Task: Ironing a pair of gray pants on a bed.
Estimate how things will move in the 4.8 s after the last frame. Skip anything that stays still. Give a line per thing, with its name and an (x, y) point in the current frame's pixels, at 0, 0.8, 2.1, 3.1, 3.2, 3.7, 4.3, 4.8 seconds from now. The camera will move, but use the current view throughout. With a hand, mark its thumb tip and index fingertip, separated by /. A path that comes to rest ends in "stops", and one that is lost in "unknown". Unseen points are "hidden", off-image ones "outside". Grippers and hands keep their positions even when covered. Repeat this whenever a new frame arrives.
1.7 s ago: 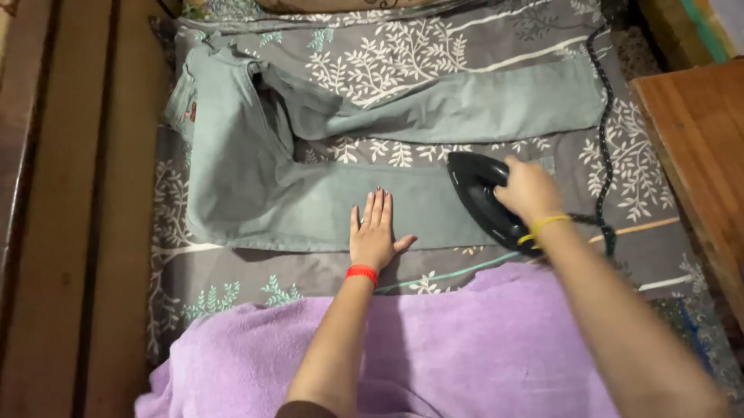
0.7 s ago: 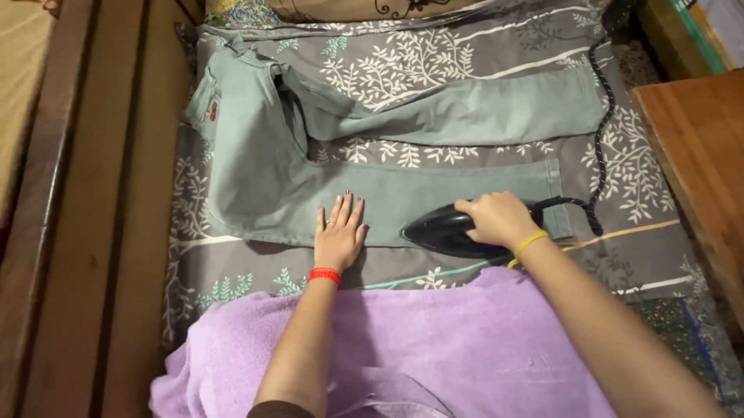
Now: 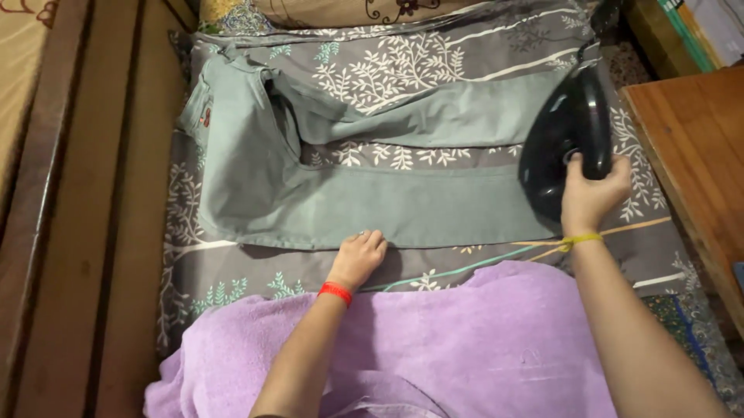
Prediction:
black clothes iron: (566, 145) (538, 169) outside outside outside outside stops
left hand: (378, 250)/(379, 248) (336, 246)/(340, 239) (482, 240)/(489, 221) (513, 233)/(514, 197) (502, 234)/(504, 198) (412, 250)/(414, 219) (311, 242)/(314, 238) (296, 243)/(282, 245)
right hand: (571, 159)/(592, 162) (544, 176)/(562, 183) outside (717, 197)/outside (716, 198)/outside (671, 203)/(728, 215) (487, 246)/(484, 233) (511, 216)/(516, 226)

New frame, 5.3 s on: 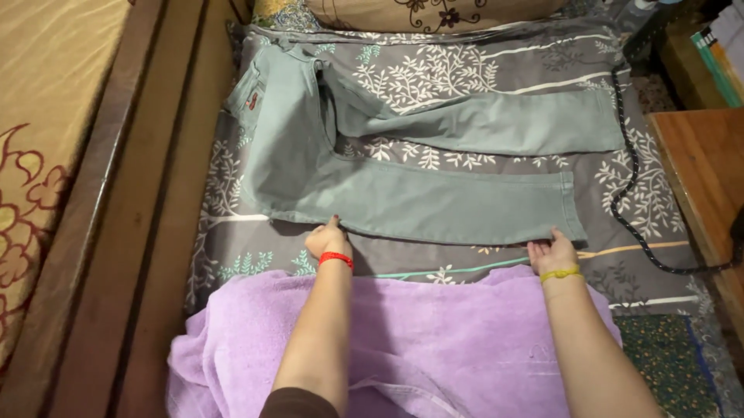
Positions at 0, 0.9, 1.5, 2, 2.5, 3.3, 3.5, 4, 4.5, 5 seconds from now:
gray pants: (366, 186) (373, 143) (370, 177) (368, 181) (374, 167) (370, 161) (370, 160) (371, 160) (368, 158) (361, 168)
left hand: (335, 214)/(334, 226) (332, 187)/(330, 182) (334, 213)/(333, 214) (328, 219)/(326, 221) (338, 210)/(336, 214) (337, 210)/(334, 217) (338, 211)/(335, 217) (339, 209)/(336, 216) (337, 211)/(336, 216) (326, 207)/(325, 214)
right hand: (554, 224)/(546, 227) (568, 220)/(561, 206) (553, 235)/(552, 223) (554, 229)/(556, 220) (410, 152)/(411, 149) (366, 142)/(371, 144) (365, 139)/(371, 138) (374, 140)/(374, 135) (368, 198)/(376, 167) (479, 202)/(512, 185)

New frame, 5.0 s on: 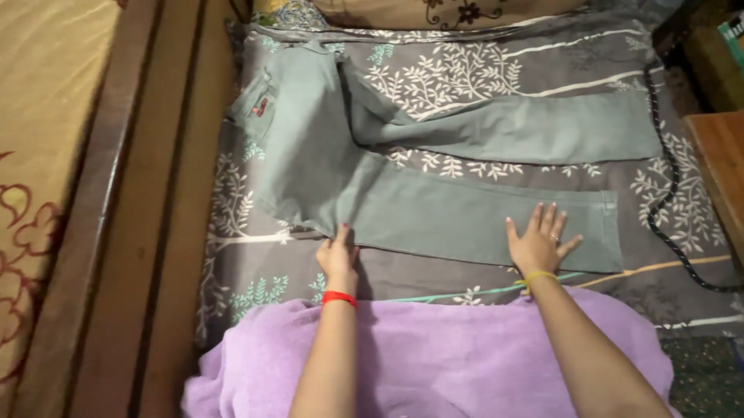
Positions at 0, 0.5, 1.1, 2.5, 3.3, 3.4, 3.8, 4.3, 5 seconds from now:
black clothes iron: hidden hidden hidden hidden outside outside outside (708, 176) (530, 233)
left hand: (344, 229)/(342, 236) (328, 221)/(307, 230) (440, 215)/(429, 178) (403, 183)/(389, 153) (555, 257)/(555, 220) (553, 258)/(555, 224) (487, 248)/(486, 214) (434, 253)/(418, 218) (349, 217)/(340, 228)
right hand: (508, 223)/(544, 204) (507, 218)/(537, 196) (483, 216)/(505, 183) (550, 215)/(578, 188) outside outside outside (726, 157)/(729, 158) (517, 240)/(520, 213)

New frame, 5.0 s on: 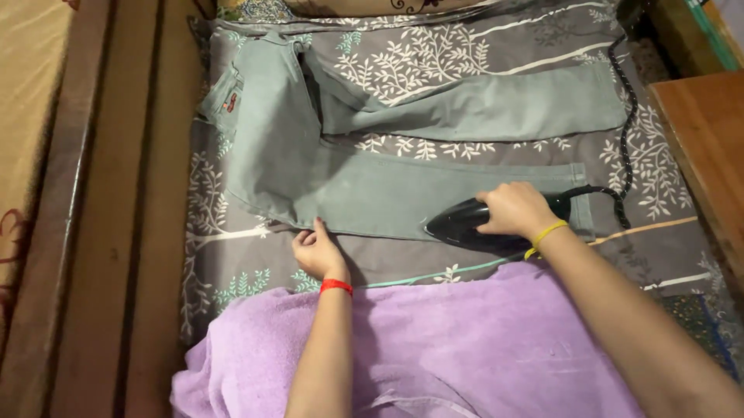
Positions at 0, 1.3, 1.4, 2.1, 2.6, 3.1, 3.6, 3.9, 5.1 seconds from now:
black clothes iron: (494, 223) (435, 228) (440, 230) (452, 204) (436, 220) (451, 214) (463, 207) (484, 210) (517, 206)
left hand: (317, 219)/(309, 231) (344, 225)/(340, 214) (351, 225)/(336, 212) (373, 230)/(361, 207) (368, 227)/(357, 206) (378, 225)/(357, 203) (378, 232)/(364, 208) (400, 206)/(400, 177) (439, 224)/(421, 193)
right hand: (481, 230)/(484, 204) (421, 234)/(426, 215) (424, 236)/(427, 213) (447, 182)/(452, 187) (425, 188)/(436, 197) (447, 184)/(454, 196) (461, 165)/(467, 181) (482, 172)/(489, 188) (519, 173)/(524, 191)

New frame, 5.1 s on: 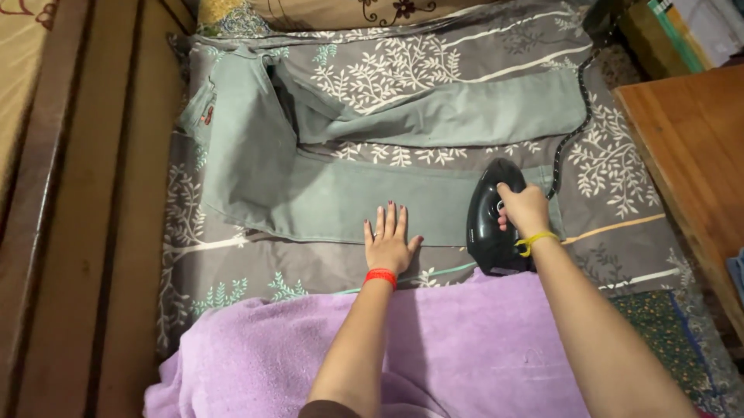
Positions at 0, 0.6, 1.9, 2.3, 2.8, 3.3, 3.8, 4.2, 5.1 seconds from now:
black clothes iron: (499, 217) (530, 212) (564, 216) (560, 213) (543, 222) (516, 228) (426, 238) (407, 243) (372, 235)
left hand: (421, 237)/(402, 206) (419, 238)/(401, 207) (423, 235)/(404, 204) (421, 235)/(404, 204) (416, 246)/(400, 211) (321, 238)/(302, 229) (302, 236)/(297, 245) (294, 240)/(292, 240) (280, 236)/(273, 249)
right hand: (499, 184)/(505, 202) (523, 182)/(529, 192) (572, 186)/(575, 203) (561, 187)/(570, 198) (539, 219)/(558, 206) (525, 222)/(534, 205) (421, 233)/(431, 216) (408, 236)/(412, 223) (372, 227)/(377, 215)

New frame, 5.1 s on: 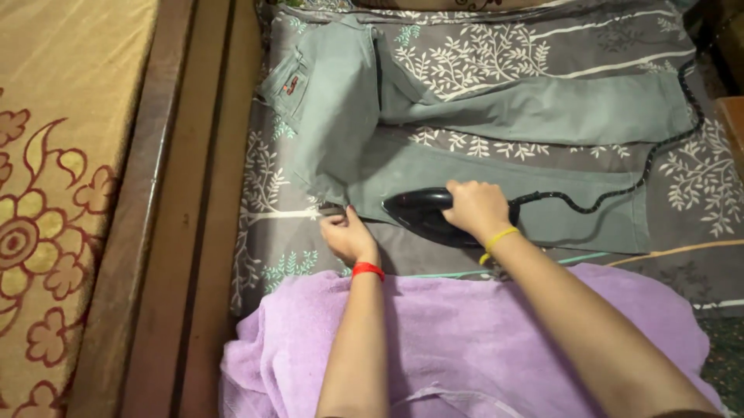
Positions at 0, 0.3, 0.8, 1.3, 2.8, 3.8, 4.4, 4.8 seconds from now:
black clothes iron: (448, 215) (482, 219) (498, 215) (497, 211) (424, 212) (416, 198) (416, 203) (411, 170)
left hand: (350, 208)/(342, 221) (368, 211)/(374, 187) (378, 188)/(377, 183) (379, 185)/(375, 187) (352, 197)/(355, 210) (352, 195)/(351, 205) (346, 186)/(348, 200) (363, 196)/(348, 205)
right hand: (448, 207)/(455, 196) (483, 218)/(487, 203) (498, 203)/(508, 194) (496, 205)/(507, 194) (415, 186)/(426, 199) (409, 173)/(415, 179) (405, 179)/(413, 182) (408, 141)/(413, 157)

